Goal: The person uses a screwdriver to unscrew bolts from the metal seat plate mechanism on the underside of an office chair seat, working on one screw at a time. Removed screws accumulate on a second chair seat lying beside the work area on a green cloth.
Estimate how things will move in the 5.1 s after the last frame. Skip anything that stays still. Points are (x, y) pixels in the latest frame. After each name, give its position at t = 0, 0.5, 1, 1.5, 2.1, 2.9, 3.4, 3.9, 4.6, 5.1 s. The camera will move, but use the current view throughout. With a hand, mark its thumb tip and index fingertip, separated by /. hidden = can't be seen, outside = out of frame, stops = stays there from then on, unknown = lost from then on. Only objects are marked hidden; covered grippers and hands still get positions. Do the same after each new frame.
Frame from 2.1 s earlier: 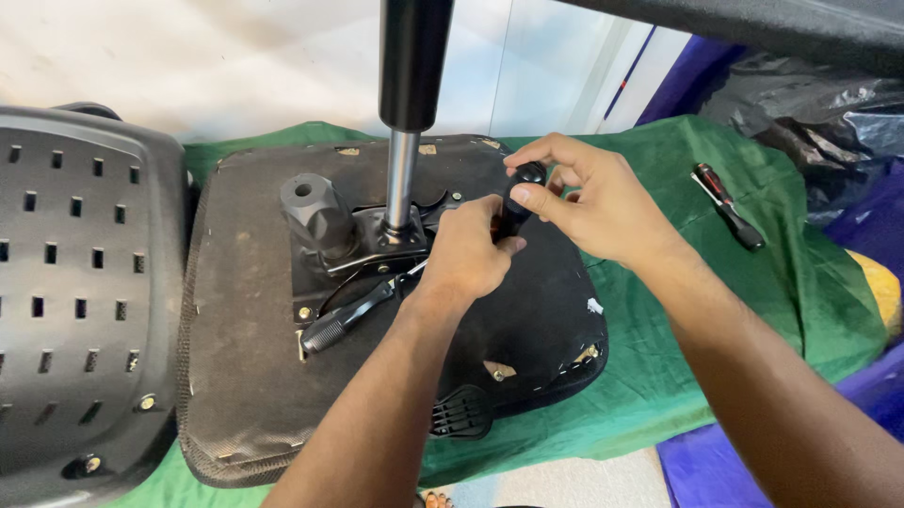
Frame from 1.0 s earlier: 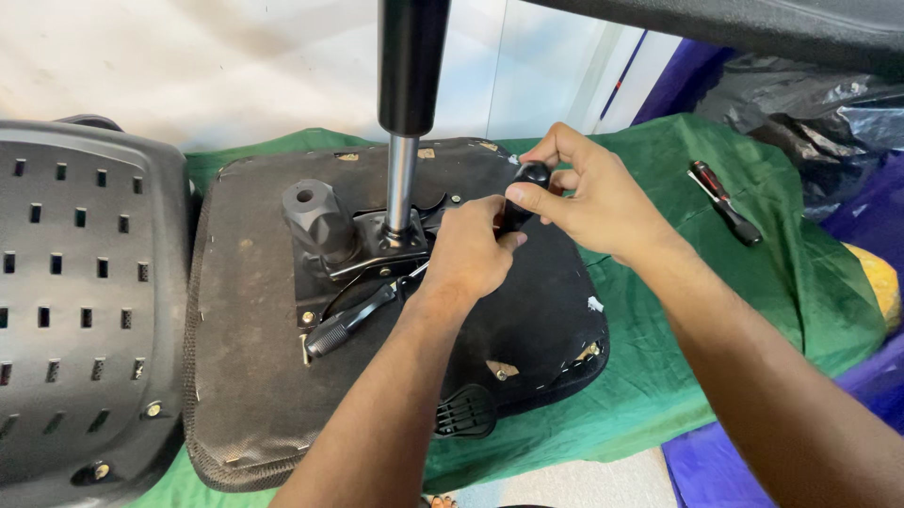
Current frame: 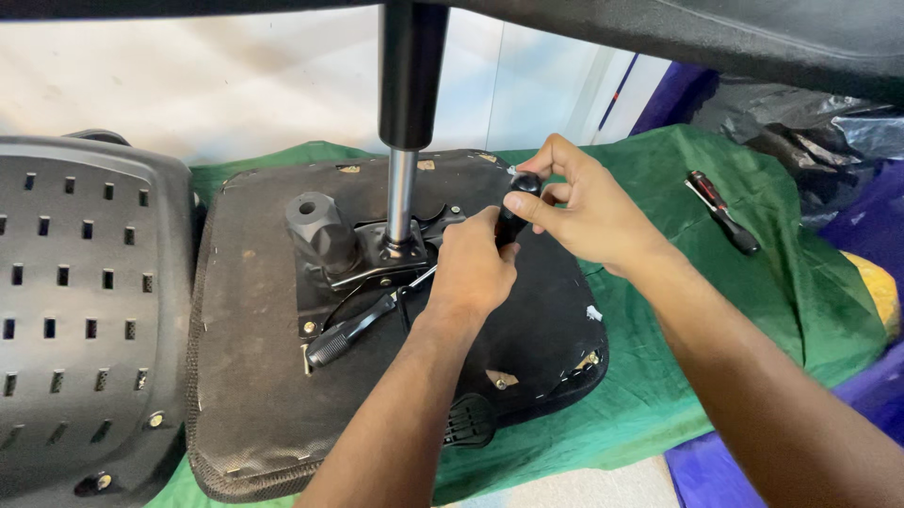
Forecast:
black-handled screwdriver: (511, 219) (508, 220) (506, 218) (511, 221) (517, 216) (521, 163) (488, 134) (478, 140) (481, 135) (478, 130)
left hand: (514, 249)/(503, 229) (520, 242)/(498, 223) (510, 245)/(503, 223) (525, 247)/(495, 225) (515, 241)/(509, 226) (468, 239)/(456, 210) (455, 210)/(450, 184) (462, 184)/(467, 144) (477, 168)/(463, 143) (475, 161)/(471, 130)
right hand: (511, 200)/(525, 180) (497, 207)/(516, 180) (506, 201)/(507, 171) (513, 207)/(520, 178) (511, 195)/(527, 173) (530, 133)/(538, 111) (493, 115)/(505, 76) (480, 127)/(480, 93) (479, 120)/(483, 93) (474, 117)/(479, 89)

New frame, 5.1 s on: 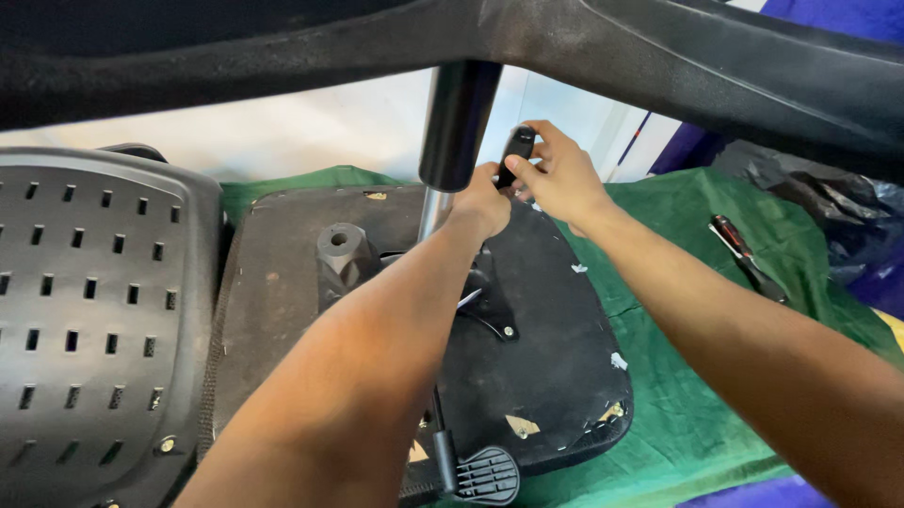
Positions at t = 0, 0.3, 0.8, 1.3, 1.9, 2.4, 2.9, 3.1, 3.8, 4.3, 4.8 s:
left hand: (501, 200)/(498, 168) (502, 196)/(500, 181) (508, 195)/(501, 183) (512, 193)/(492, 180) (510, 187)/(500, 177) (533, 190)/(484, 135) (458, 262)/(459, 267) (417, 181)/(429, 174) (502, 192)/(510, 174) (518, 204)/(511, 192) (517, 190)/(522, 171)
right hand: (507, 161)/(513, 132) (509, 163)/(513, 134) (507, 154)/(524, 122) (515, 148)/(513, 126) (515, 142)/(502, 122) (516, 145)/(512, 126) (519, 145)/(515, 122) (531, 147)/(524, 122) (536, 149)/(526, 128) (523, 146)/(522, 131) (538, 143)/(531, 126)

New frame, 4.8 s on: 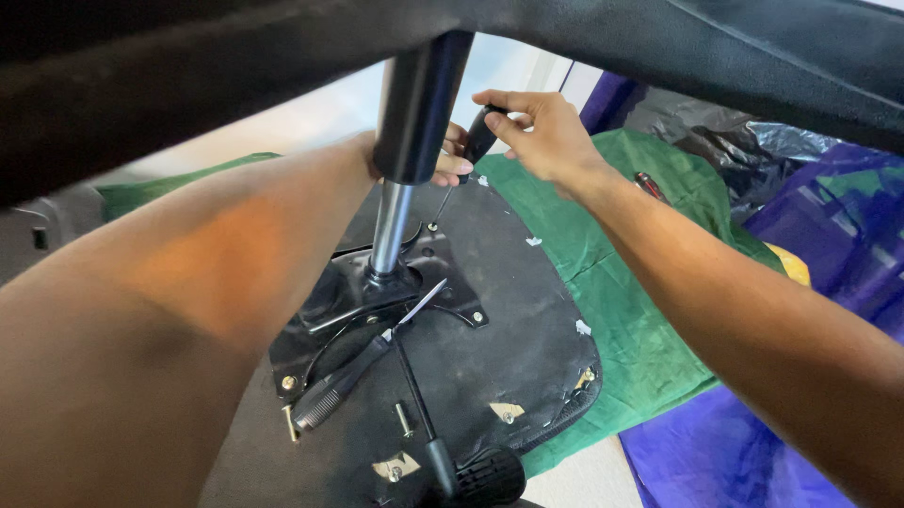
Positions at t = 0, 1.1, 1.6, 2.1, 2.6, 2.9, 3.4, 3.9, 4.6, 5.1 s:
black-handled screwdriver: (472, 154) (457, 149) (455, 148) (453, 151) (452, 151) (451, 151) (446, 149) (454, 149) (448, 147) (445, 155)
left hand: (467, 168)/(466, 147) (463, 176)/(481, 143) (455, 176)/(471, 136) (461, 178)/(469, 142) (460, 171)/(470, 142) (458, 171)/(475, 124) (459, 141)/(461, 110) (461, 174)/(475, 116) (456, 173)/(457, 119) (461, 170)/(462, 142)
right hand: (486, 118)/(475, 99) (469, 114)/(455, 86) (448, 101)/(456, 90) (458, 111)/(454, 94) (462, 114)/(452, 86) (440, 104)/(434, 94) (443, 102)/(432, 95) (443, 100)/(437, 90) (453, 88)/(434, 109) (425, 94)/(424, 89)

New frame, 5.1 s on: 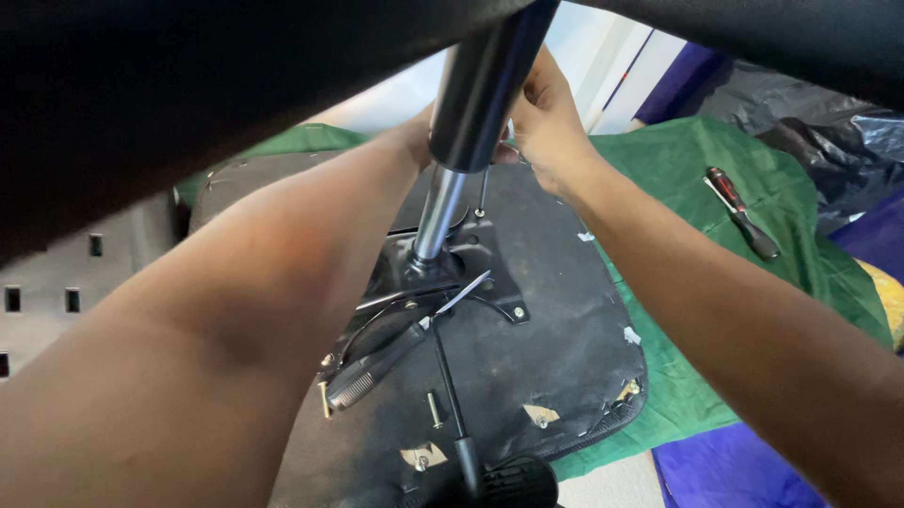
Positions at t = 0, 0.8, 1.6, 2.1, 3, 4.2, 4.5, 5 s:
black-handled screwdriver: (499, 140) (497, 135) (560, 154) (622, 193) (306, 257) (251, 154) (262, 136) (265, 129)
left hand: (513, 157)/(517, 126) (509, 158)/(525, 103) (442, 148)/(459, 146) (426, 165)/(415, 163) (333, 286)/(306, 243) (273, 176)/(276, 151) (295, 161)/(288, 139) (303, 152)/(299, 126)
right hand: (487, 72)/(485, 66) (516, 66)/(491, 77) (577, 125)/(606, 78) (642, 127)/(681, 82) (343, 203)/(323, 106) (224, 122)/(205, 63) (232, 107)/(221, 53) (225, 96)/(222, 44)

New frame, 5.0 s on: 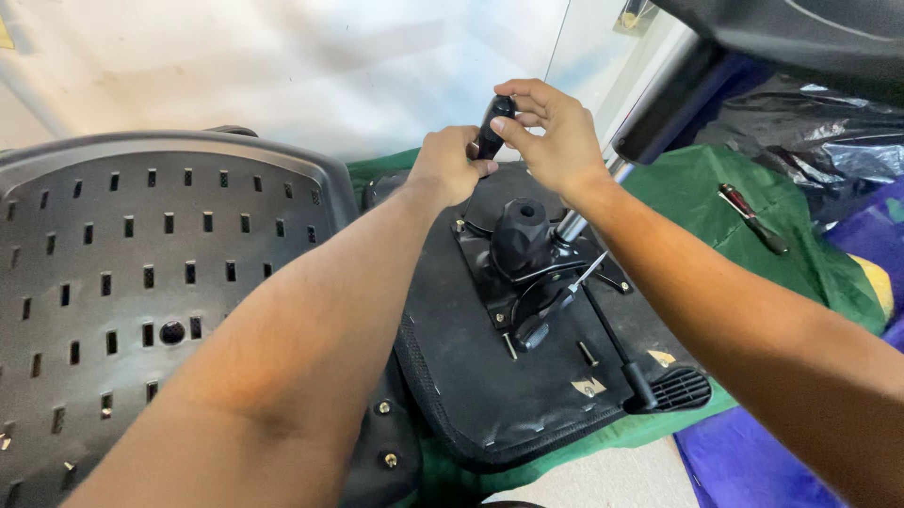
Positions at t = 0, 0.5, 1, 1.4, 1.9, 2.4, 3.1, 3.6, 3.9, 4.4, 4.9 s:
left hand: (494, 166)/(486, 147) (498, 170)/(487, 159) (501, 179)/(486, 161) (502, 185)/(479, 167) (502, 186)/(483, 166) (485, 183)/(470, 170) (487, 179)/(474, 162) (489, 179)/(472, 152) (485, 177)/(471, 161) (492, 180)/(473, 155) (489, 177)/(479, 160)

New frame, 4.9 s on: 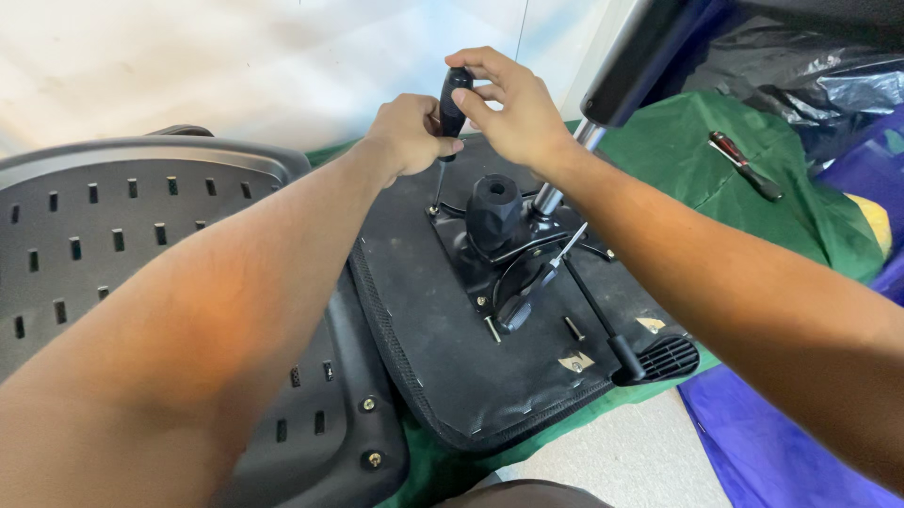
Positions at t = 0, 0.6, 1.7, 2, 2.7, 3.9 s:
right hand: (458, 98)/(451, 62) (454, 97)/(457, 60) (461, 112)/(469, 74) (457, 111)/(477, 77) (464, 102)/(478, 78) (456, 99)/(455, 75)

